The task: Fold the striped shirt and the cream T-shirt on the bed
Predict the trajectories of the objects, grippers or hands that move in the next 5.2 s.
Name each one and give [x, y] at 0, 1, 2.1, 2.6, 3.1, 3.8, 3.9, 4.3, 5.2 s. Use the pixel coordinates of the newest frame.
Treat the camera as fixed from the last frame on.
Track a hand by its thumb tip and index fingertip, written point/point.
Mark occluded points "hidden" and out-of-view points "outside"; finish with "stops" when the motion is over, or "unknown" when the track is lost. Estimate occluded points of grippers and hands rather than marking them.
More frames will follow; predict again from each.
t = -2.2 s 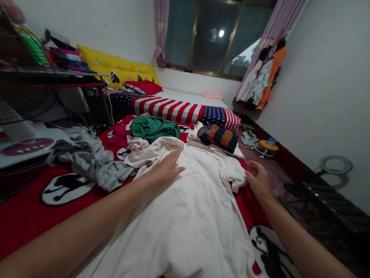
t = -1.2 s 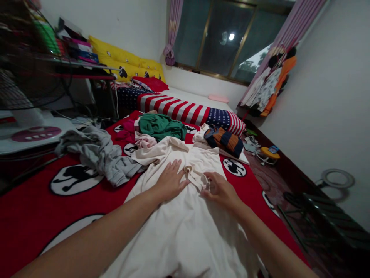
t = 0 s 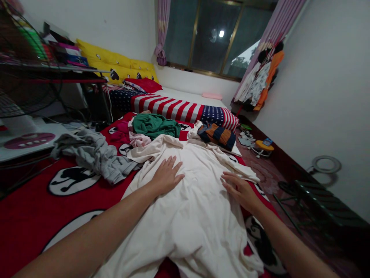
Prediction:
cream T-shirt: [192, 201] [192, 201] [183, 206] [185, 209] [179, 213] [177, 207] [177, 206] [178, 205] [184, 200]
left hand: [183, 175]/[182, 163] [183, 175]/[181, 163] [125, 197]/[120, 190] [102, 187]/[103, 181] [125, 182]/[125, 178] [142, 154]/[142, 154] [136, 142]/[134, 141] [137, 138]/[140, 134] [180, 163]/[180, 155]
right hand: [224, 183]/[220, 178] [231, 174]/[231, 167] [255, 242]/[249, 239] unknown

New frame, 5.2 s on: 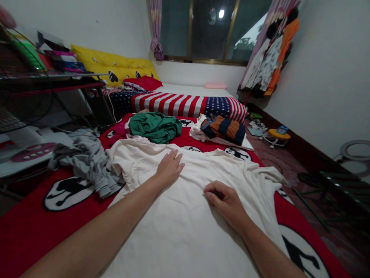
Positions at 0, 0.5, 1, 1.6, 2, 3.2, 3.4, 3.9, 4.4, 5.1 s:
cream T-shirt: [188, 208] [189, 201] [190, 200] [192, 201] [195, 204] [185, 219] [188, 228] [190, 234] [188, 229] [189, 211]
left hand: [183, 163]/[182, 155] [173, 151]/[171, 144] [174, 146]/[178, 143] [192, 168]/[189, 155] unknown
right hand: [207, 194]/[206, 195] [218, 158]/[222, 150] [223, 148]/[227, 148] [205, 162]/[208, 150] [228, 173]/[232, 161] [196, 170]/[203, 157] [190, 189]/[196, 171] [216, 186]/[223, 172] stops

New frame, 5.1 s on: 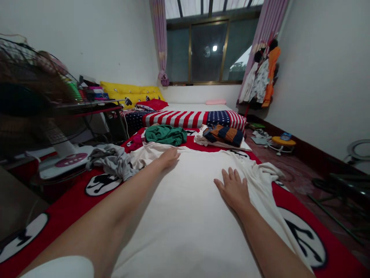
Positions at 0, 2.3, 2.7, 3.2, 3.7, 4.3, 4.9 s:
cream T-shirt: [197, 202] [193, 208] [201, 214] [196, 213] [195, 206] [206, 211] [213, 204]
left hand: [179, 153]/[178, 148] [159, 132]/[158, 133] [170, 175]/[166, 165] [123, 243]/[117, 239] [114, 246]/[126, 231] [171, 232]/[180, 213] [191, 171]/[192, 161]
right hand: [217, 179]/[224, 170] [217, 179]/[223, 171] [217, 179]/[222, 171] [208, 172]/[213, 174] [182, 159]/[185, 157] [199, 142]/[198, 140] [207, 160]/[205, 155]

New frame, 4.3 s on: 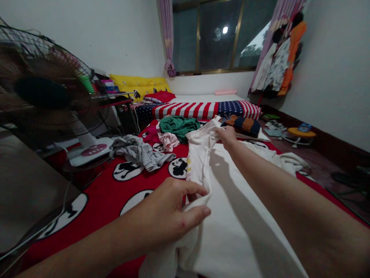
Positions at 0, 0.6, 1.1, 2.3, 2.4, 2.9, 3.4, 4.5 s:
cream T-shirt: [231, 197] [233, 191] [233, 189] [233, 178] [233, 178] [232, 173] [232, 172] [233, 182]
left hand: [211, 211]/[213, 196] [211, 160]/[210, 151] [210, 162]/[204, 153] [212, 163]/[205, 153] [212, 163]/[205, 153] [212, 163]/[205, 153] [213, 163]/[205, 153] [216, 167]/[218, 161]
right hand: [216, 132]/[215, 130] [225, 151]/[222, 146] [220, 147]/[220, 146] [222, 140]/[224, 140] [224, 142]/[225, 143] [193, 134]/[197, 137] [193, 137]/[195, 138] [229, 141]/[231, 144]

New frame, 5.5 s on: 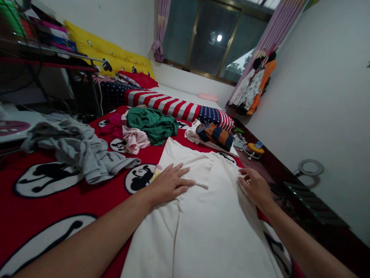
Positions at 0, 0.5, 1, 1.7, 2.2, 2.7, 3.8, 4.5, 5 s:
cream T-shirt: [202, 205] [203, 205] [189, 212] [187, 220] [186, 224] [186, 226] hidden [183, 214] [189, 209]
left hand: [187, 189]/[195, 184] [186, 188]/[195, 184] [185, 177]/[189, 168] [193, 179]/[192, 167] [198, 161]/[195, 157] [197, 171]/[203, 165] [232, 217]/[240, 207] [194, 164]/[189, 163] [194, 172]/[201, 157]
right hand: [240, 177]/[238, 173] [256, 171]/[261, 177] [219, 162]/[213, 149] unknown

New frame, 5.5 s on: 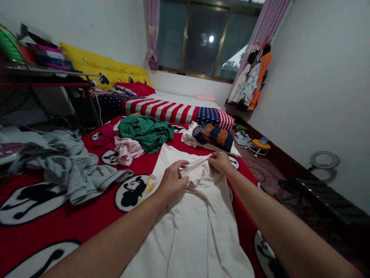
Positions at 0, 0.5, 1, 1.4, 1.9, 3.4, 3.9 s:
cream T-shirt: [190, 210] [184, 211] [182, 227] [180, 233] [183, 220] [180, 240] [180, 240]
left hand: [186, 178]/[190, 165] [172, 154]/[169, 149] [183, 173]/[184, 165] [180, 168]/[181, 162] [182, 167]/[187, 164] [187, 189]/[185, 171] outside
right hand: [209, 160]/[208, 162] [203, 150]/[201, 150] [200, 189]/[203, 192] outside [212, 208]/[215, 214] [219, 209]/[214, 193] outside

